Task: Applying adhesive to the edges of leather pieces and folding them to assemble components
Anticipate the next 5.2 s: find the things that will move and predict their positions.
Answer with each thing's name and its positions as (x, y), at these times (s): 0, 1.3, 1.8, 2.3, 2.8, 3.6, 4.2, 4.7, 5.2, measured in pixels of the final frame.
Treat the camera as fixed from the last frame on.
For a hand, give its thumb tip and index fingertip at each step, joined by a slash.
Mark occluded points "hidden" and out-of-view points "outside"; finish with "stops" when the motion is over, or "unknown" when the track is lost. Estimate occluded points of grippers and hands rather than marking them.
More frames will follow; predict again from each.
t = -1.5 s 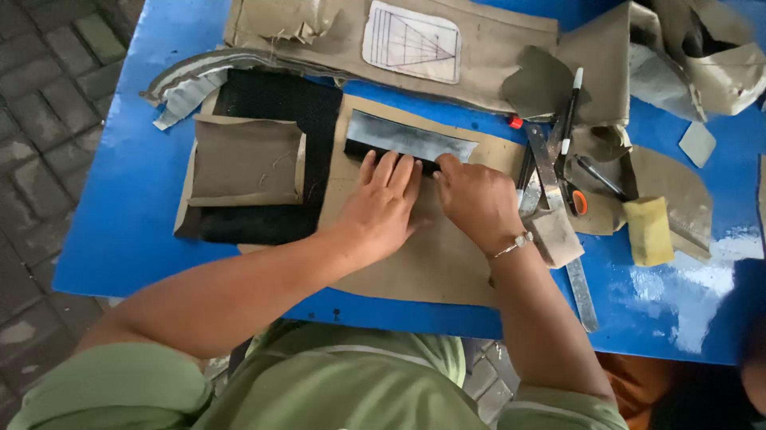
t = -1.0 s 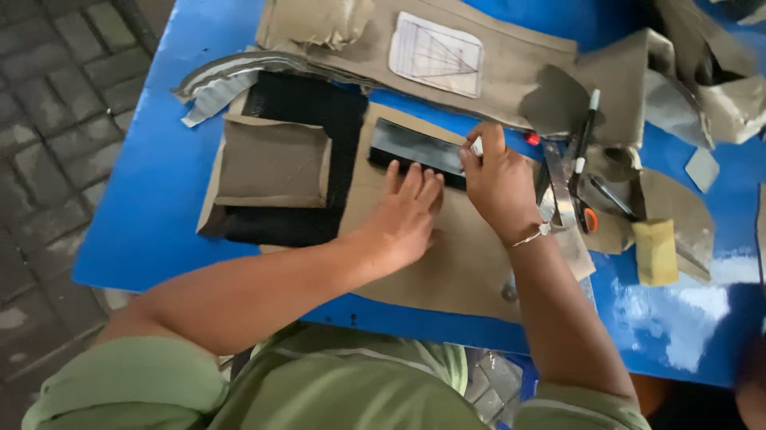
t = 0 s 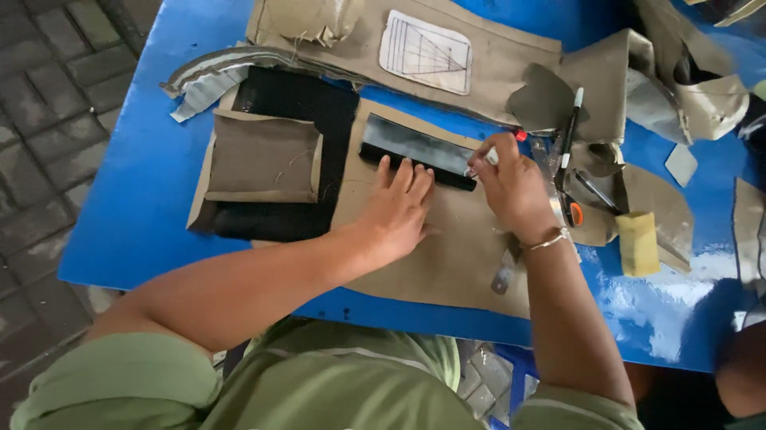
black leather piece with grey backing: (420, 152) (426, 148) (425, 170) (420, 170) (421, 171) (419, 173) (421, 171) (416, 178) (421, 171)
small white glue tube: (483, 162) (458, 175) (457, 189) (470, 177) (487, 167) (394, 134) (488, 170) (383, 136) (477, 165)
left hand: (435, 229)/(427, 178) (435, 213)/(433, 160) (410, 193)/(427, 182) (429, 217)/(437, 188) (431, 225)/(436, 183) (437, 233)/(435, 203) (435, 242)/(435, 192) (430, 232)/(433, 203) (431, 239)/(437, 186)
right hand: (474, 164)/(482, 151) (458, 185)/(464, 172) (457, 199)/(467, 194) (468, 177)/(467, 169) (468, 166)/(466, 145) (380, 139)/(384, 128) (480, 168)/(474, 165) (372, 140)/(370, 131) (467, 162)/(460, 158)

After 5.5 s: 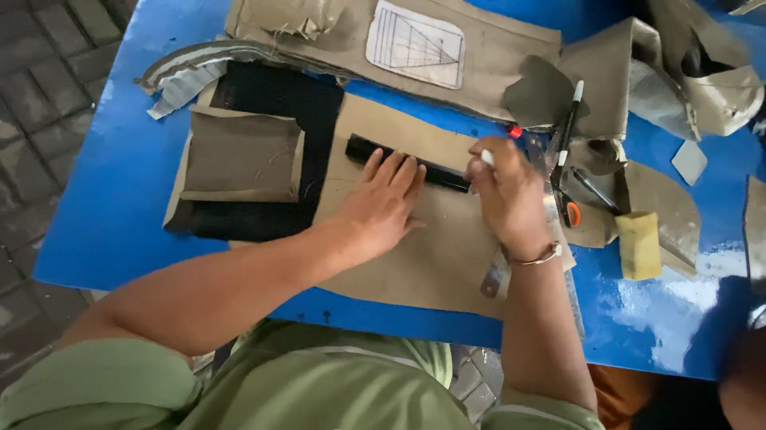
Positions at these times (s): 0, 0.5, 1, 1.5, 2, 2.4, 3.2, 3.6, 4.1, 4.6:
black leather piece with grey backing: (408, 165) (418, 159) (422, 176) (426, 186) (421, 186) (422, 173) (420, 169) (417, 177) stops
small white glue tube: (485, 160) (468, 146) (453, 133) hidden hidden hidden hidden hidden hidden hidden
left hand: (422, 226)/(421, 171) (391, 186)/(421, 153) (413, 208)/(408, 180) (408, 192)/(414, 193) (395, 179)/(406, 182) (394, 178)/(405, 173) (391, 166)/(408, 158) (394, 170)/(395, 173) (399, 189)/(393, 169) (411, 180)/(398, 167)
right hand: (474, 159)/(474, 149) (438, 183)/(446, 162) (449, 171)/(439, 159) (439, 209)/(432, 177) (427, 192)/(427, 176) (437, 190)/(437, 178) (445, 178)/(448, 179) (437, 186)/(440, 177) (440, 182)/(444, 182) (440, 193)/(441, 179)

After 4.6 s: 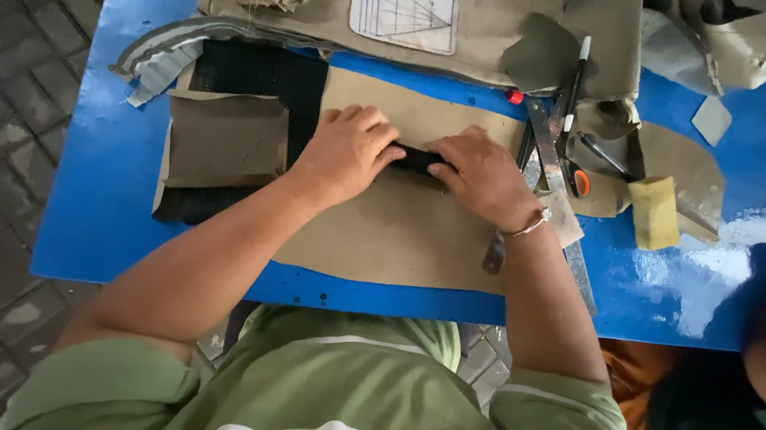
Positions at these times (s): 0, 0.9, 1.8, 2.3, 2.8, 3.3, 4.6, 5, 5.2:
black leather piece with grey backing: (412, 158) (417, 155) (416, 150) (418, 135) (403, 102) (407, 102) (403, 108) stops
small white glue tube: hidden hidden hidden hidden hidden hidden (422, 156) (379, 169) (366, 170)
left hand: (401, 156)/(388, 143) (394, 178)/(390, 176) (393, 219)/(386, 218) (389, 201)/(389, 192) (357, 169)/(368, 181) (366, 184)/(384, 192) (415, 264)/(401, 214) (414, 267)/(398, 224) (410, 262)/(402, 222)
right hand: (432, 168)/(433, 153) (434, 171)/(432, 148) (447, 130)/(450, 117) (457, 104)/(458, 91) (421, 73)/(429, 90) (437, 48)/(437, 28) (412, 151)/(412, 152) (374, 173)/(370, 162) (356, 172)/(354, 165)

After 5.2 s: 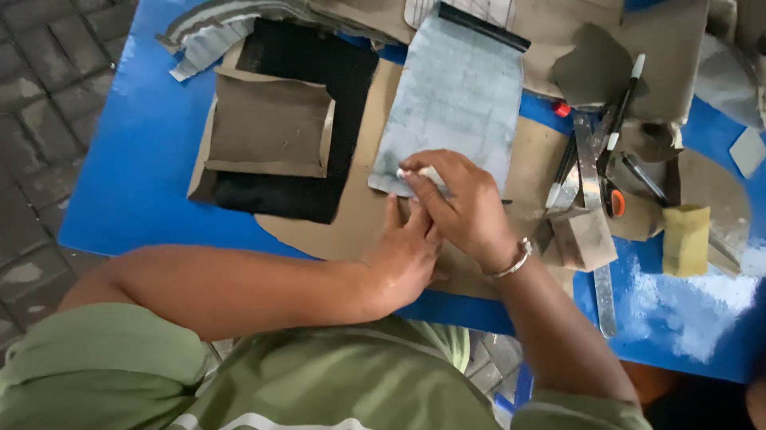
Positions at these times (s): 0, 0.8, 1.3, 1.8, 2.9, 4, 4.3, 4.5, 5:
small white glue tube: (419, 173) (432, 178) (462, 178) (475, 181) (478, 176) (412, 175) (441, 177) (460, 174) (483, 180)
left hand: (441, 266)/(436, 226) (440, 269)/(433, 226) (444, 271)/(442, 216) (452, 278)/(439, 219) (448, 277)/(438, 216) (442, 273)/(437, 227) (442, 274)/(433, 230) (442, 277)/(434, 226) (452, 276)/(437, 227)
right hand: (409, 174)/(407, 166) (420, 177)/(419, 170) (457, 177)/(454, 182) (466, 184)/(465, 186) (471, 180)/(468, 181) (406, 172)/(400, 169) (431, 173)/(429, 172) (452, 175)/(450, 175) (475, 181)/(475, 185)

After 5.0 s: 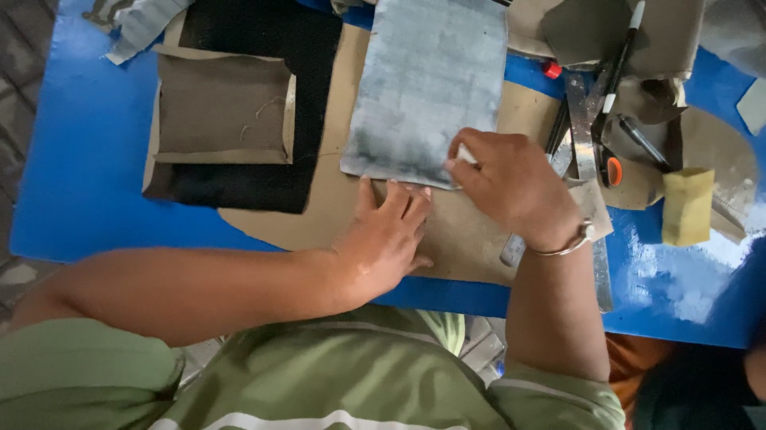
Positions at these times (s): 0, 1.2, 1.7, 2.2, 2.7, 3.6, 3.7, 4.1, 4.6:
black leather piece with grey backing: (427, 88) (434, 84) (435, 87) (436, 87) (437, 84) (437, 79) stops
small white glue tube: (463, 156) (463, 173) (477, 172) (473, 172) (467, 175) (465, 170) stops
left hand: (437, 261)/(419, 210) (404, 163)/(394, 166) (398, 167)/(379, 170) (393, 163)/(387, 167) (385, 169)/(373, 172) (394, 155)/(383, 157) (395, 157)/(388, 147) (393, 155)/(386, 159) (383, 146)/(378, 156)
right hand: (455, 158)/(456, 162) (452, 186)/(458, 173) (466, 187)/(466, 178) (464, 185)/(460, 177) (461, 188)/(469, 180) (457, 176)/(466, 170) (459, 173)/(466, 171) (466, 163)/(469, 166) (469, 171)/(469, 169)

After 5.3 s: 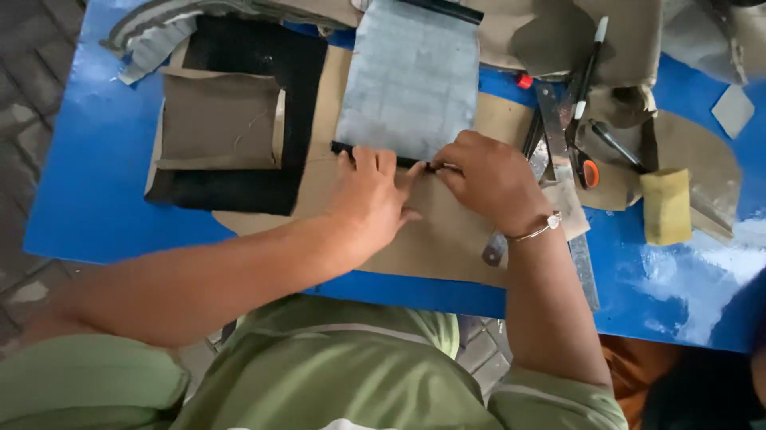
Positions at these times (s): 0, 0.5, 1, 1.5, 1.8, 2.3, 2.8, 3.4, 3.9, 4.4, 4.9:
small white glue tube: (458, 146) (471, 124) (348, 113) (419, 126) (445, 135) hidden hidden hidden hidden hidden hidden
left hand: (417, 219)/(421, 161) (420, 229)/(403, 160) (407, 227)/(389, 166) (415, 230)/(389, 161) (416, 222)/(390, 161) (384, 172)/(380, 175) (380, 172)/(378, 166) (381, 161)/(372, 166) (376, 157)/(369, 171) (367, 144)/(365, 159) (401, 181)/(418, 155)
right hand: (442, 172)/(442, 169) (455, 123)/(447, 111) (328, 113)/(332, 113) (401, 124)/(407, 122) (425, 134)/(431, 136) (426, 173)/(434, 157) (427, 180)/(434, 172) (430, 173)/(431, 171) (430, 168)/(434, 165) (434, 162)/(435, 155) (433, 157)/(434, 155)

